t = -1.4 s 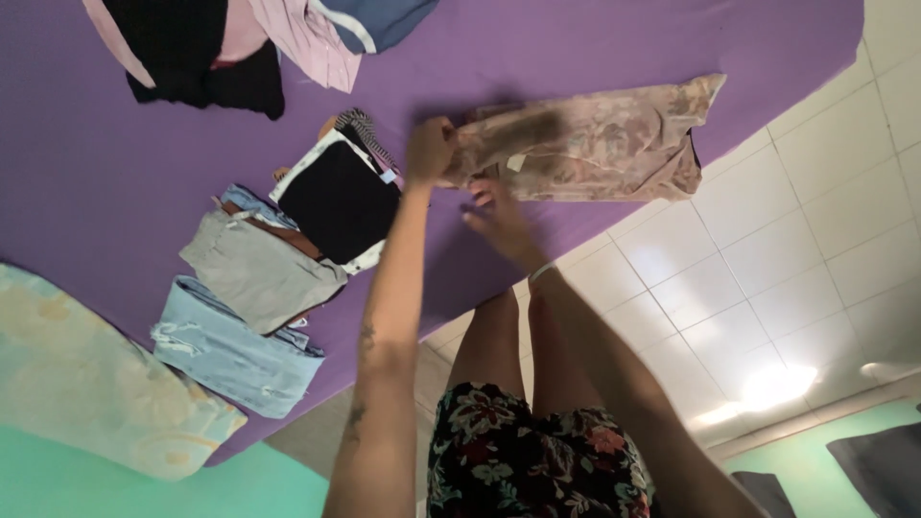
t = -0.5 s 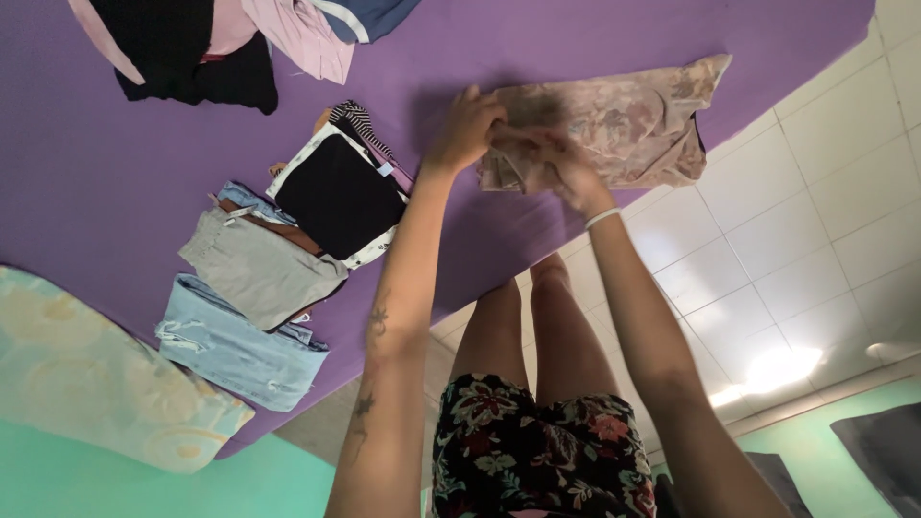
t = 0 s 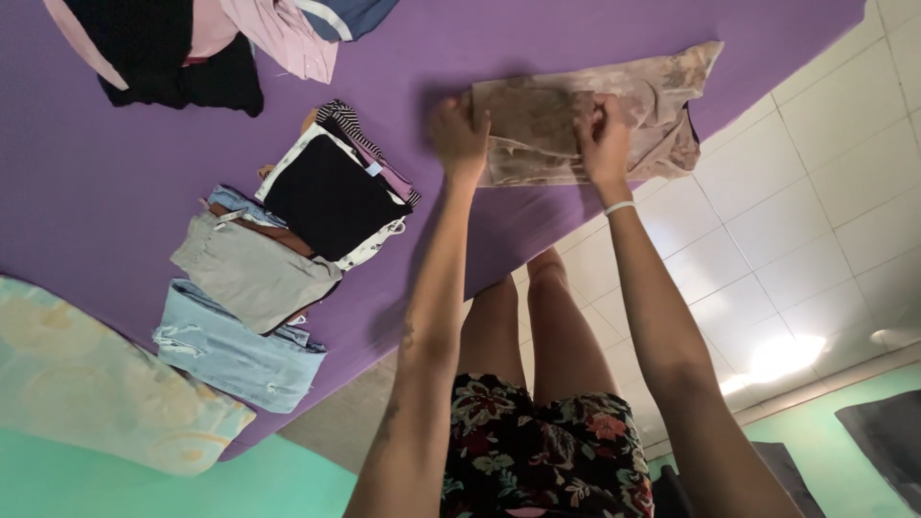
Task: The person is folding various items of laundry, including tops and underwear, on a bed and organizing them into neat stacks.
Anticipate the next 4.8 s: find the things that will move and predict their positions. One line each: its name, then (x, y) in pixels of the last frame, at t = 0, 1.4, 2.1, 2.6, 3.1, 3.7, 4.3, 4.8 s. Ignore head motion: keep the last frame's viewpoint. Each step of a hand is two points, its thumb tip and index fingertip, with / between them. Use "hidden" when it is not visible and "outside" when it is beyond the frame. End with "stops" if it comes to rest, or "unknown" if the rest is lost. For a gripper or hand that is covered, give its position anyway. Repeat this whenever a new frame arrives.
pink floral top with black trim: (587, 124) (656, 117) (606, 186) (329, 236) (311, 228) (322, 224) (314, 217) (314, 217)
left hand: (486, 112)/(469, 102) (618, 131)/(592, 115) (561, 223)/(521, 193) (331, 248)/(298, 231) (306, 241)/(282, 224) (339, 252)/(285, 235) (354, 212)/(309, 185) unknown
right hand: (579, 117)/(587, 104) (719, 140)/(719, 127) (658, 145)/(597, 151) (395, 177)/(349, 185) (359, 202)/(339, 159) (402, 214)/(396, 173) (437, 194)/(431, 167) (443, 181)/(437, 149)

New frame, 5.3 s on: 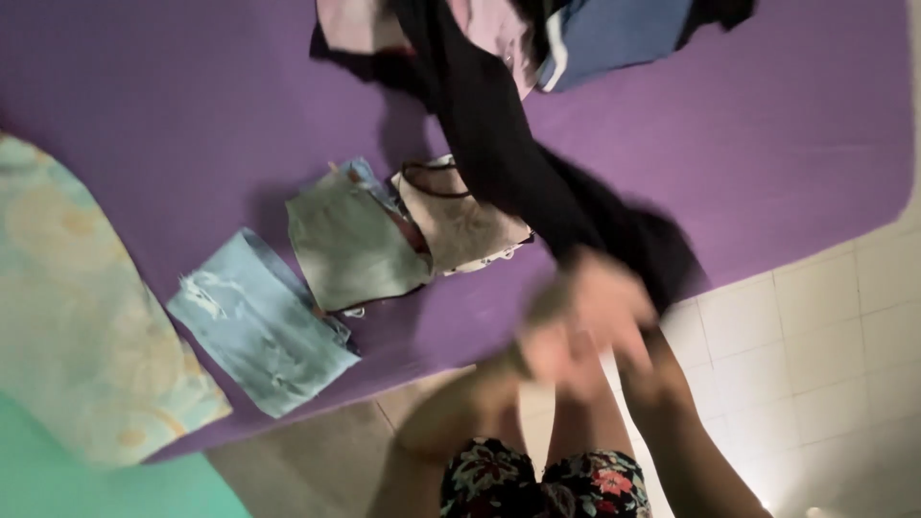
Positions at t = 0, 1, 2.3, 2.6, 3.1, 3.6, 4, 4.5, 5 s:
black long-sleeved top: (532, 180) outside outside outside outside outside outside outside outside
left hand: (547, 384)/(634, 360) outside (617, 501)/outside (605, 516)/outside outside outside outside outside outside
right hand: (599, 247)/(623, 244) outside outside outside outside outside outside outside outside

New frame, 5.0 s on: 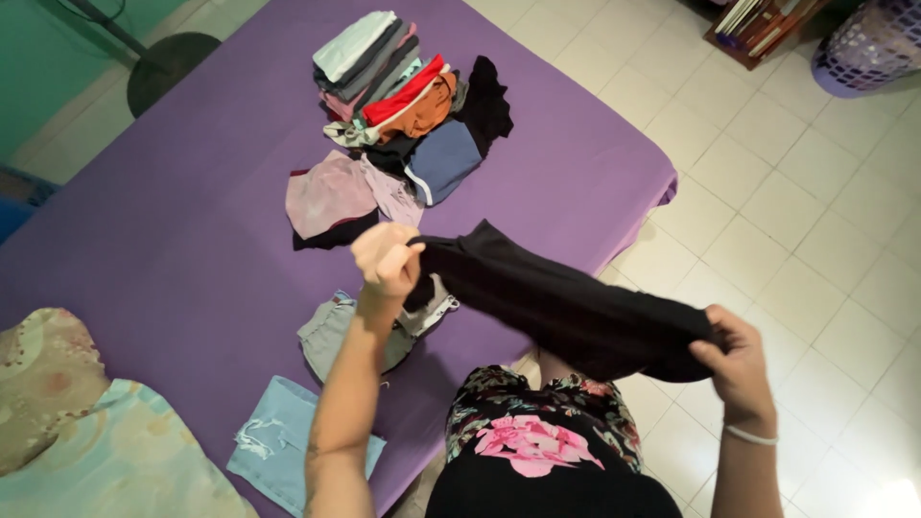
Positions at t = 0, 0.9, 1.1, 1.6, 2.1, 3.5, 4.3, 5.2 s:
black long-sleeved top: (561, 305) (547, 211) (547, 226) (550, 240) (554, 240) (542, 206) (543, 232) (544, 247)
left hand: (417, 241)/(409, 247) (561, 248)/(556, 220) (551, 296)/(547, 266) (542, 303)/(542, 300) (539, 295)/(541, 297) (513, 255)/(510, 256) (503, 277)/(501, 274) (511, 294)/(505, 294)
right hand: (689, 339)/(703, 342) (612, 254)/(616, 254) (600, 288)/(606, 282) (608, 313)/(611, 306) (642, 318)/(643, 324) (602, 228)/(601, 225) (599, 253)/(601, 254) (609, 263)/(611, 258)

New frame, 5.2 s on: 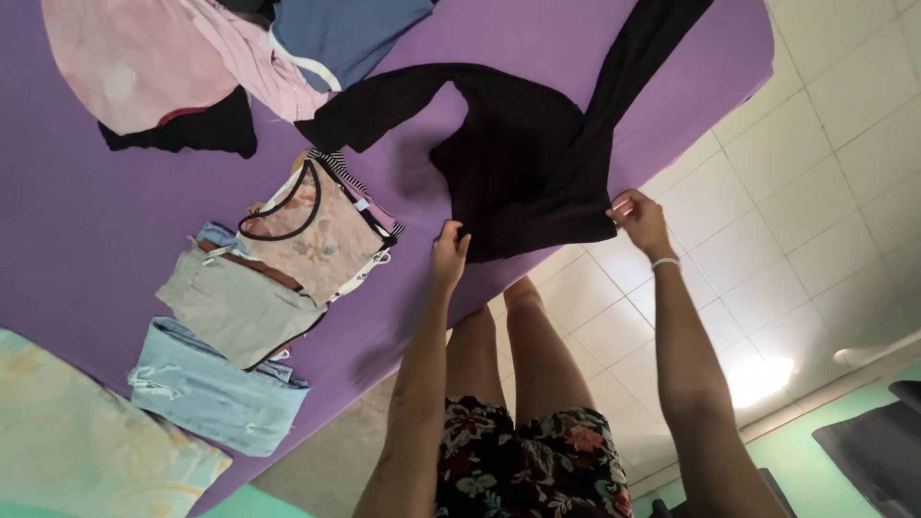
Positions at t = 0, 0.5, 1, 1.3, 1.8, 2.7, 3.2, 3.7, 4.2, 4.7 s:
left hand: (469, 231)/(461, 224) (474, 249)/(474, 230) (569, 246)/(573, 228) (526, 263)/(548, 265) (431, 295)/(441, 275) (490, 259)/(484, 247) (485, 242)/(465, 230) (479, 235)/(458, 236) (443, 145)/(425, 141) (447, 176)/(449, 181)
right hand: (611, 208)/(616, 201) (660, 84)/(654, 77) (661, 156)/(663, 145) (531, 314)/(533, 272) (548, 258)/(545, 223) (551, 227)/(546, 219) (562, 232)/(572, 210) (567, 217)/(576, 206) (559, 117)/(566, 101) (565, 127)/(571, 112)

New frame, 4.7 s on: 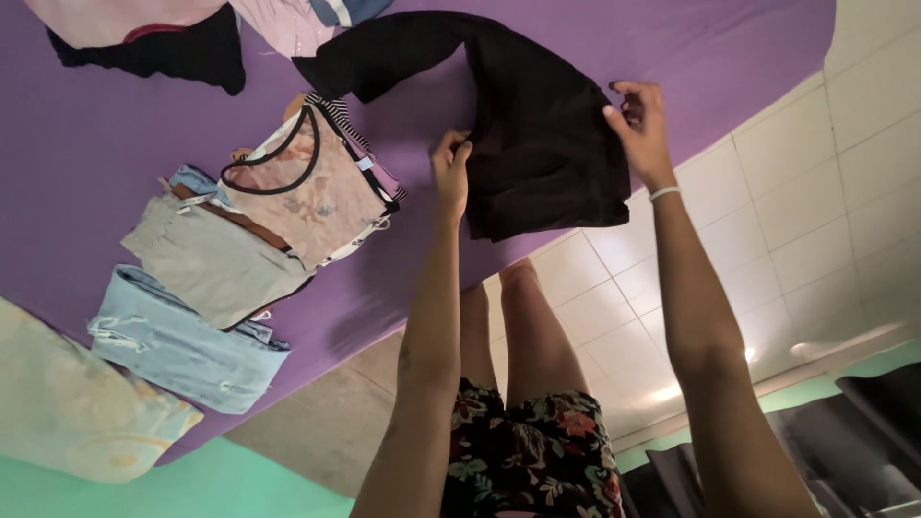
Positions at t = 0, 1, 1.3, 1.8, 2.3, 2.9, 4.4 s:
black long-sleeved top: (547, 144) (551, 171) (549, 172) (551, 165) (553, 169) (551, 176) (556, 188)
left hand: (469, 141)/(471, 147) (494, 197)/(479, 201) (480, 157)/(465, 148) (515, 129)/(505, 134) (492, 132)/(498, 119) (497, 192)/(496, 168) (501, 187)/(465, 184)
right hand: (611, 101)/(619, 85) (626, 149)/(642, 132) (593, 144)/(607, 132) (529, 154)/(539, 138) (569, 191)/(585, 170) (613, 198)/(609, 191) (580, 178)/(589, 154)

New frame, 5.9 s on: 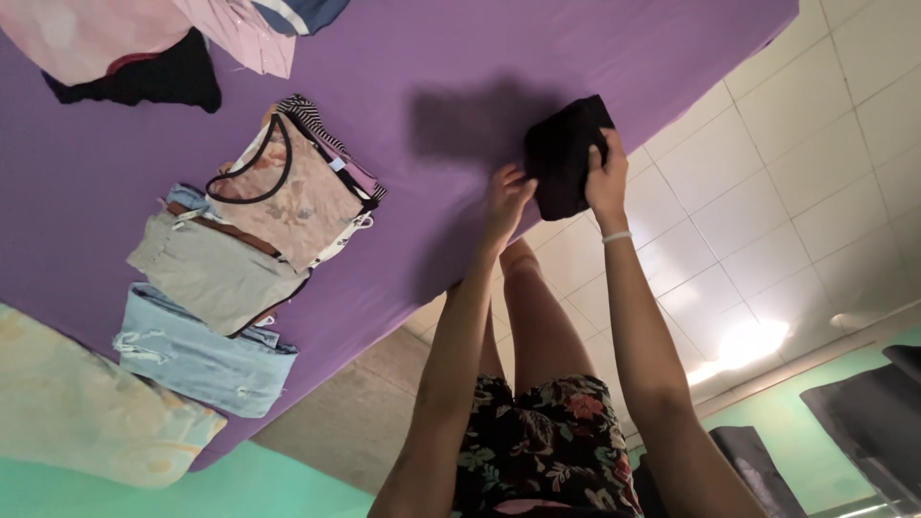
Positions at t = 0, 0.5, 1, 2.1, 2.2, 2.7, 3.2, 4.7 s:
black long-sleeved top: (567, 155) (576, 161) (454, 217) (275, 202) (249, 208) (253, 209) (264, 199) (259, 197)
left hand: (532, 180)/(512, 164) (597, 200)/(607, 173) (426, 255)/(401, 232) (246, 230)/(251, 228) (230, 242)/(246, 244) (229, 232)/(221, 225) (233, 226)/(230, 221) (304, 207)/(258, 180)
right hand: (591, 143)/(589, 129) (670, 173)/(611, 173) (490, 212)/(486, 196) (296, 176)/(310, 171) (269, 190)/(284, 184) (255, 177)/(264, 170) (274, 160)/(282, 142) (299, 188)/(301, 155)

